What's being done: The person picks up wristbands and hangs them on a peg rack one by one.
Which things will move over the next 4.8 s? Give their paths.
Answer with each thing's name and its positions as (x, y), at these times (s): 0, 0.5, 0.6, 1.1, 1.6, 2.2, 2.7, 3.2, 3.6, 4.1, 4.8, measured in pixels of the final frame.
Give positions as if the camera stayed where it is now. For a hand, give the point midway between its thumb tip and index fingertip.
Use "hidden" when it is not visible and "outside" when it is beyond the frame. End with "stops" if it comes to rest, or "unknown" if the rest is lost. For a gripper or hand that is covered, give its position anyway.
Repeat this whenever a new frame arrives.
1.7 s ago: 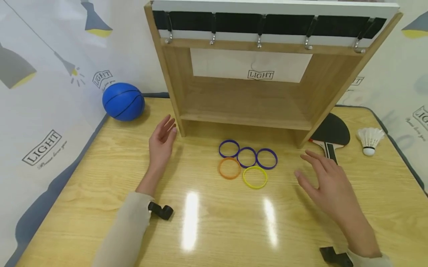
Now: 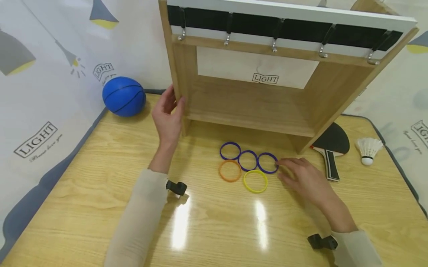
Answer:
blue wristband: (267, 163) (267, 163) (267, 163) (268, 163) (271, 161) (275, 166) (274, 170) (264, 159) (229, 116) (190, 65) (189, 57)
right hand: (275, 167) (273, 169) (274, 169) (273, 172) (273, 169) (274, 162) (272, 161) (265, 149) (231, 104) (186, 49) (184, 44)

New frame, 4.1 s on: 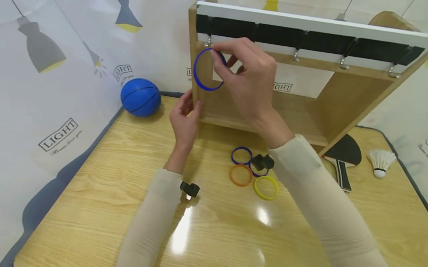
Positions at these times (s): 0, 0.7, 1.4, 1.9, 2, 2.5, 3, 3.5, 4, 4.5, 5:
blue wristband: (210, 70) (209, 62) (204, 60) stops
right hand: (213, 55) (210, 50) (254, 102) (274, 146) (272, 150) (260, 162) (253, 173) (246, 185) (245, 185) (244, 183) (245, 179)

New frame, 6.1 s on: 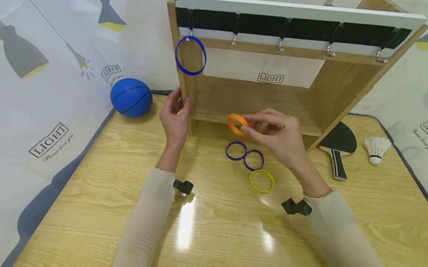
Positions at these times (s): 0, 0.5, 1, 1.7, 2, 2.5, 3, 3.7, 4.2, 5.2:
orange wristband: (238, 125) (231, 83) (232, 65) (232, 60) stops
blue wristband: (253, 160) (253, 160) (253, 160) (253, 160) (253, 160) (253, 160) (253, 160) (253, 158) (255, 149) (257, 136)
right hand: (244, 126) (241, 78) (243, 55) (238, 51) (238, 58) (257, 104) (255, 150) (249, 166) (255, 152) (263, 131)

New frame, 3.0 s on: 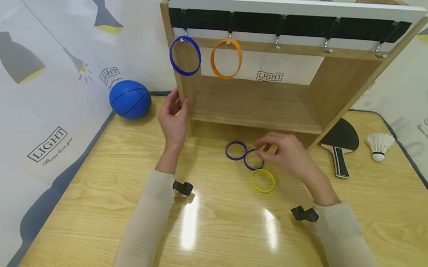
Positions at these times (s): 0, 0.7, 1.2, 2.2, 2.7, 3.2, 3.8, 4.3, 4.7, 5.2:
blue wristband: (254, 159) (252, 158) (254, 149) (255, 136) (274, 71) (273, 64) stops
right hand: (254, 150) (249, 166) (255, 152) (261, 130) (286, 66) (284, 60) (287, 87) (266, 135) (243, 158) (244, 159)

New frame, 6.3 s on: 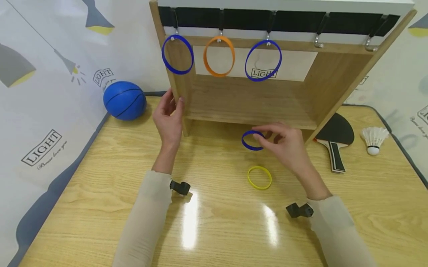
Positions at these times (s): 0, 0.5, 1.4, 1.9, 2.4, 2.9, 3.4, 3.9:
blue wristband: (253, 140) (290, 99) (310, 63) stops
yellow wristband: (259, 177) (259, 177) (259, 177) (259, 177) (259, 177) (259, 177) (259, 174) (265, 161)
right hand: (253, 134) (301, 93) (325, 55) (312, 88) (291, 130) (259, 177) (262, 182) (267, 163)

